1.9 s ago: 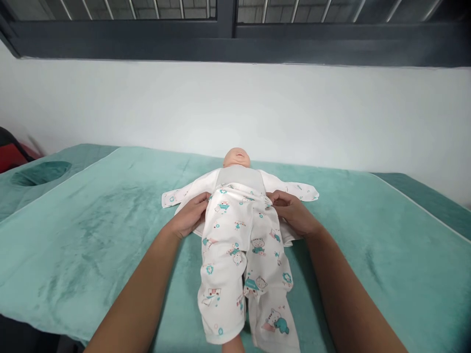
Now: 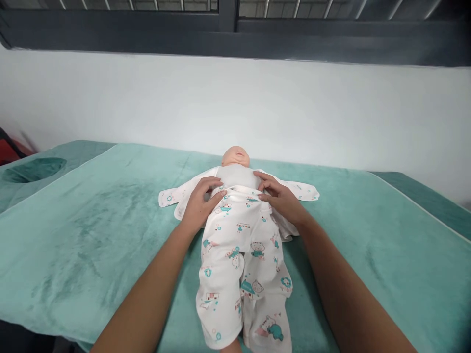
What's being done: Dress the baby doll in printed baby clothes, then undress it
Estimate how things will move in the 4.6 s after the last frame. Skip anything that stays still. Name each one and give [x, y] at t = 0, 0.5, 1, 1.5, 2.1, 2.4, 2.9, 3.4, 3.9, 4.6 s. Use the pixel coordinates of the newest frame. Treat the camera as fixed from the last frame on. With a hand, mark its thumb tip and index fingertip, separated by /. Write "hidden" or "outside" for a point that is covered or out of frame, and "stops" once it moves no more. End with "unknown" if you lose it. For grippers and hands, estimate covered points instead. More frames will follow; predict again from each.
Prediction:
white printed baby pants: [241, 257] [242, 247] [241, 244] [241, 246] [243, 240] [244, 243] [242, 242] [239, 240] [240, 241] [230, 238]
left hand: [224, 192]/[224, 187] [220, 177]/[220, 183] [214, 176]/[215, 175] [217, 206]/[221, 201] [228, 198]/[227, 190] [228, 193]/[221, 198] [219, 191]/[217, 190] [219, 193]/[214, 193] [218, 191]/[217, 192] [201, 346]/[207, 305]
right hand: [259, 196]/[261, 196] [244, 172]/[247, 175] [249, 173]/[250, 172] [263, 192]/[265, 202] [261, 193]/[264, 194] [261, 185]/[265, 190] [262, 188]/[260, 186] [260, 181]/[257, 182] [259, 180]/[258, 179] [233, 321]/[223, 316]

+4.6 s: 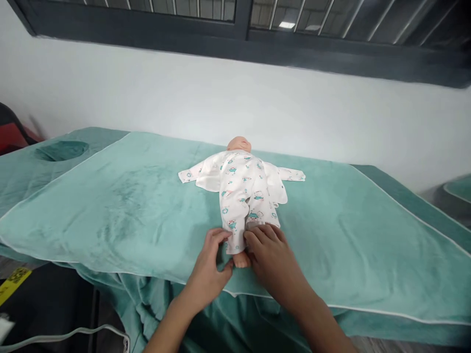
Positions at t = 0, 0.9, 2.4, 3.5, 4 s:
white printed baby pants: [245, 198] [256, 214] [251, 211] [245, 194] [246, 190]
left hand: [228, 261]/[231, 237] [242, 276]/[243, 260] [240, 155]/[237, 153] [228, 152]/[226, 154] [235, 156]/[234, 157]
right hand: [248, 247]/[242, 243] [278, 268]/[274, 255] [248, 157]/[249, 154] [246, 150]/[251, 158] [248, 151]/[246, 153]

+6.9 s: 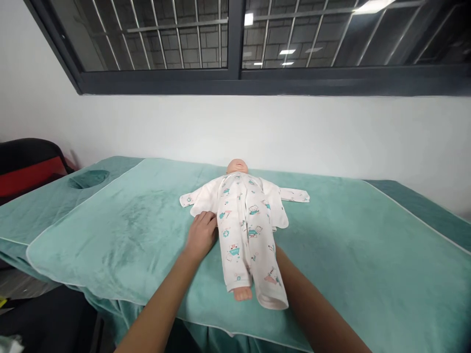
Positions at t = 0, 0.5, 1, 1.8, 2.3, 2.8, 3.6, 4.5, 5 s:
white printed baby pants: [247, 235] [247, 235] [247, 235] [247, 235] [247, 235] [247, 235] [247, 235] [247, 235] [257, 246]
white printed baby shirt: [209, 196] [211, 199] [215, 202] [270, 189] [245, 197] [239, 201] [236, 191] [241, 198] [247, 197]
left hand: [214, 224]/[220, 223] [218, 229]/[221, 233] [205, 215]/[205, 214] [202, 211]/[198, 208] [203, 211]/[199, 208] [205, 202]/[206, 201] [251, 211]/[256, 209] [224, 230]/[228, 229] [232, 231]/[233, 229]

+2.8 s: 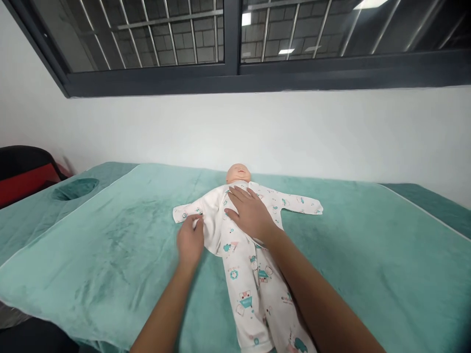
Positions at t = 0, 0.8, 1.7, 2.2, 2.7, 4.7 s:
white printed baby pants: [256, 275] [256, 275] [256, 275] [263, 281] [263, 287] [252, 283]
white printed baby shirt: [240, 216] [236, 206] [242, 214] [249, 215] [254, 219] [253, 223]
left hand: [200, 218]/[202, 215] [254, 232]/[261, 230] [222, 256]/[227, 254] [231, 260]/[232, 257] outside/[251, 335] [207, 320]/[210, 319]
right hand: [229, 210]/[226, 195] [238, 187]/[238, 179] [249, 184]/[247, 180] [257, 195]/[265, 205] [269, 197]/[279, 210] outside

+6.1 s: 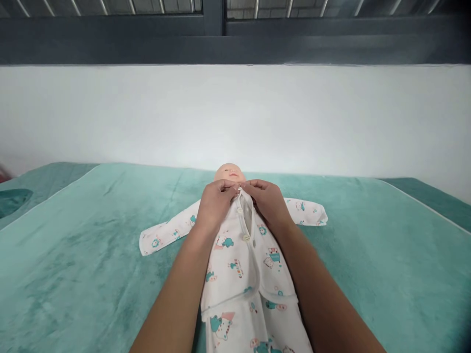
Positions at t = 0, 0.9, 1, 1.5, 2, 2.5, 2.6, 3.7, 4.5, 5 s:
left hand: [238, 189]/[241, 191] [235, 188]/[238, 191] [235, 188]/[237, 191] [238, 186]/[236, 193] [238, 194]/[237, 190] [238, 195]/[238, 199] [237, 197]/[237, 201] [227, 199]/[238, 196] [236, 209]/[239, 211] [235, 205]/[233, 212]
right hand: [243, 187]/[241, 190] [244, 187]/[239, 189] [243, 187]/[239, 189] [239, 194]/[238, 192] [239, 201]/[234, 191] [242, 193]/[241, 195] [244, 194]/[242, 194] [238, 200]/[236, 192] [241, 217]/[262, 225] [243, 208]/[252, 217]

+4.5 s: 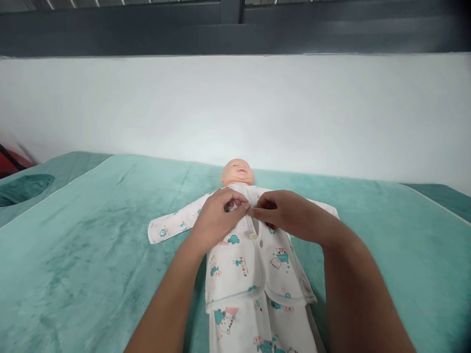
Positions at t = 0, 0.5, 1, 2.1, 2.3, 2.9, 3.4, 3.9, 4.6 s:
left hand: [245, 205]/[248, 208] [245, 201]/[242, 209] [250, 203]/[248, 207] [248, 207]/[245, 210] [248, 207]/[245, 211] [244, 211]/[246, 212] [241, 213]/[244, 205] [242, 212]/[242, 204] [234, 207]/[246, 201]
right hand: [250, 213]/[271, 223] [252, 205]/[261, 215] [251, 202]/[257, 210] [251, 200]/[253, 211] [251, 211]/[253, 212] [250, 217]/[254, 211] [250, 220]/[251, 211] [249, 219]/[252, 208] [253, 199]/[254, 198]

